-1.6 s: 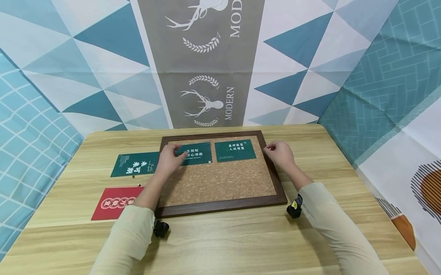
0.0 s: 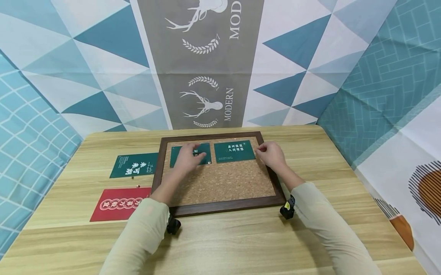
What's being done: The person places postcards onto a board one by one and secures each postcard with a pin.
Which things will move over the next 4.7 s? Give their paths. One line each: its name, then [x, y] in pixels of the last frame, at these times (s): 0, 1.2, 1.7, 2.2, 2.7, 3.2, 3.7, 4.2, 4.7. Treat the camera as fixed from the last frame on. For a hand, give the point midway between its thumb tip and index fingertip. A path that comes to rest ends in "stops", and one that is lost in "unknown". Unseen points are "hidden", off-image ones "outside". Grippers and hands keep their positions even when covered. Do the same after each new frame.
left hand: [198, 148] [211, 152] [216, 153] [219, 154] [223, 155] stops

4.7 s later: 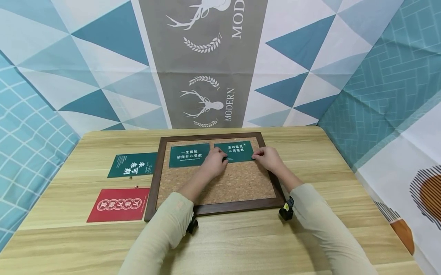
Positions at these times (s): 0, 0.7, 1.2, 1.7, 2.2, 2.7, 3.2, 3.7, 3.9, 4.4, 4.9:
left hand: [224, 159] [223, 158] [223, 158] [224, 158] [215, 153] [197, 148] [176, 147] [162, 148] [156, 148] [138, 151] [118, 158]
right hand: [250, 158] [249, 159] [250, 158] [251, 157] [260, 149] stops

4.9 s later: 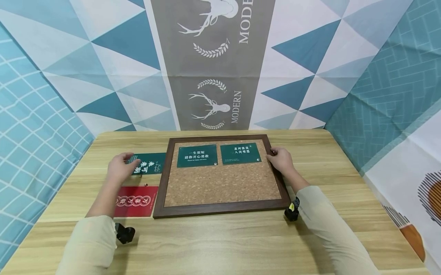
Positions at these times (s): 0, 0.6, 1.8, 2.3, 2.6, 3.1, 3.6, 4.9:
green postcard with large white calligraphy: [146, 164] [146, 164] [139, 164] [132, 161] [130, 161] [135, 159] [142, 159] [166, 166]
left hand: [129, 157] [122, 162] [120, 168] [107, 163] [107, 160] [110, 157] [117, 158] [141, 165]

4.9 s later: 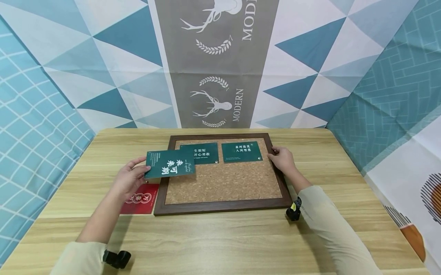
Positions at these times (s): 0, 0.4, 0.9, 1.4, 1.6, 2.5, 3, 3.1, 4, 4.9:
green postcard with large white calligraphy: [170, 163] [177, 167] [184, 171] [191, 177] [192, 178] [197, 181] [199, 181] stops
left hand: [142, 162] [150, 165] [158, 169] [165, 174] [167, 174] [170, 178] [173, 180] [173, 181] [175, 185] [156, 176]

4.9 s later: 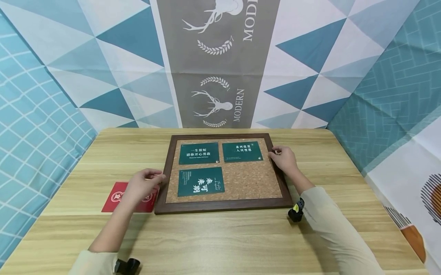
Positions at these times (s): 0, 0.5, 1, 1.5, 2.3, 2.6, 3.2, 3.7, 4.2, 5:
small metal push pin: [143, 172] [143, 172] [143, 172] [143, 172] [143, 172] [143, 172] [143, 172] [144, 172] [143, 170] [151, 165]
left hand: [157, 175] [135, 172] [129, 172] [130, 174] [136, 172] [136, 172] [136, 173] [137, 173] [136, 171] [144, 167]
right hand: [268, 151] [261, 149] [251, 152] [237, 155] [217, 166] [212, 170] [209, 174] [207, 176] stops

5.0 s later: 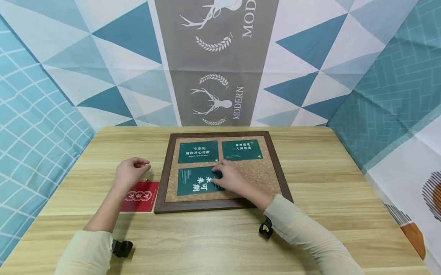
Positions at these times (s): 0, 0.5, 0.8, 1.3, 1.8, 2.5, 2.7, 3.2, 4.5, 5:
small metal push pin: [150, 164] [155, 163] [161, 163] [170, 168] [175, 168] [180, 169] stops
left hand: [143, 166] [148, 164] [154, 164] [163, 170] [168, 171] [174, 170] stops

